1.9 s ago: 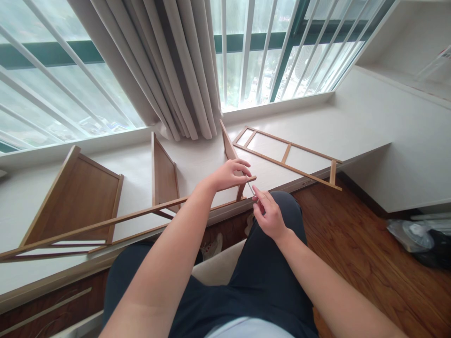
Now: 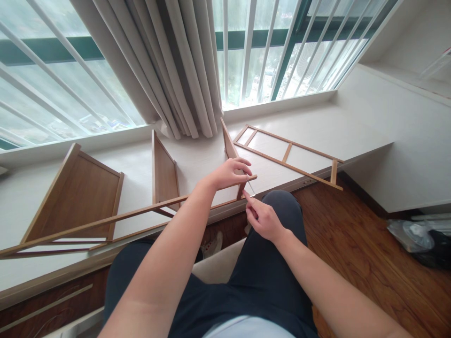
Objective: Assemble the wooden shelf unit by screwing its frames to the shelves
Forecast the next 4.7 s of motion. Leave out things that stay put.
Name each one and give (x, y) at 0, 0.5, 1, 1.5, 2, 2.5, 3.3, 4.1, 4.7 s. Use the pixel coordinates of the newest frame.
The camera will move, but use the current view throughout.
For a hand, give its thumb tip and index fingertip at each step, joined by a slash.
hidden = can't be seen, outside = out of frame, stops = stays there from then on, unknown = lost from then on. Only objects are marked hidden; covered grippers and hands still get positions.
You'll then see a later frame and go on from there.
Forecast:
left hand: (254, 178)/(253, 179) (254, 178)/(253, 179) (254, 178)/(253, 179) (254, 178)/(253, 179) (254, 178)/(253, 178) (255, 178)/(253, 179) (242, 174)/(252, 178) stops
right hand: (249, 210)/(241, 190) (251, 208)/(246, 189) (255, 207)/(248, 189) (257, 203)/(250, 188) (258, 201)/(252, 187) (257, 201)/(249, 191) (252, 205)/(243, 193) (251, 207)/(243, 189) (253, 208)/(248, 188)

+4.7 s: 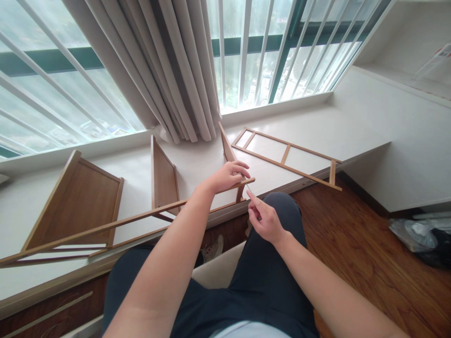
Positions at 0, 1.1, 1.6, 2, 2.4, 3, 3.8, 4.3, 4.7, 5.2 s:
small metal hex key: (249, 191) (250, 191) (249, 190) (250, 191) (247, 198) (245, 200) hidden hidden hidden hidden
left hand: (240, 178)/(251, 181) (241, 178)/(251, 181) (242, 178)/(251, 181) (243, 177)/(251, 181) (242, 178)/(251, 181) (242, 178)/(251, 181) (241, 176)/(249, 177) (217, 228)/(225, 233) (221, 254)/(224, 256) (225, 260)/(227, 260)
right hand: (252, 211)/(247, 191) (253, 206)/(248, 190) (250, 209)/(245, 191) (251, 203)/(245, 194) (253, 194)/(254, 203) (245, 199)/(246, 207) (245, 202)/(247, 211) (239, 206)/(244, 215) (231, 220)/(248, 224) (239, 229)/(250, 237)

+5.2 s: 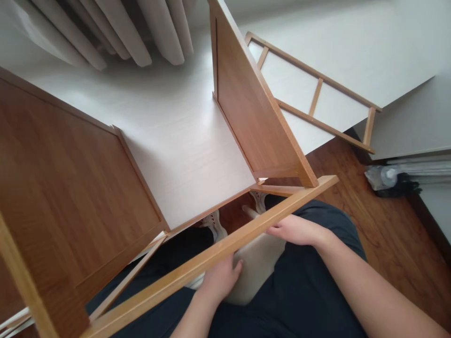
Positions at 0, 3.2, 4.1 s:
right hand: (261, 231)/(277, 238) (289, 207)/(288, 210) (337, 220)/(339, 226)

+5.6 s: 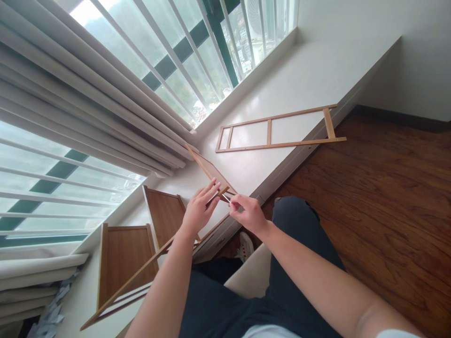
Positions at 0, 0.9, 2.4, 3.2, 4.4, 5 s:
right hand: (233, 205)/(231, 208) (233, 207)/(233, 213) (230, 207)/(231, 211) (232, 207)/(238, 215) (230, 208)/(237, 212) (231, 206)/(239, 211)

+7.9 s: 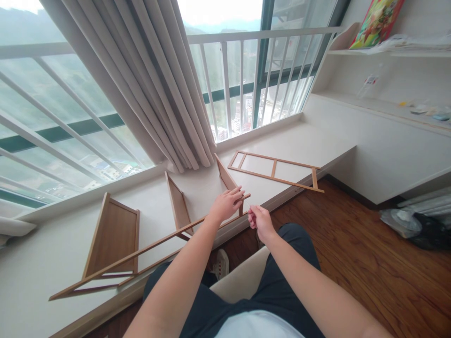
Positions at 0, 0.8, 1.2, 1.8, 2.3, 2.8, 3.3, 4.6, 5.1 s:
left hand: (241, 202)/(246, 192) (241, 202)/(246, 192) (241, 202)/(246, 192) (240, 202)/(246, 192) (241, 202)/(246, 192) (239, 209)/(246, 204) (236, 225)/(235, 215) outside outside
right hand: (249, 205)/(250, 212) (249, 203)/(250, 211) (249, 205)/(252, 216) (249, 204)/(251, 211) (249, 205)/(251, 213) (254, 214)/(252, 221) (246, 208)/(242, 211) (256, 247)/(265, 252) unknown

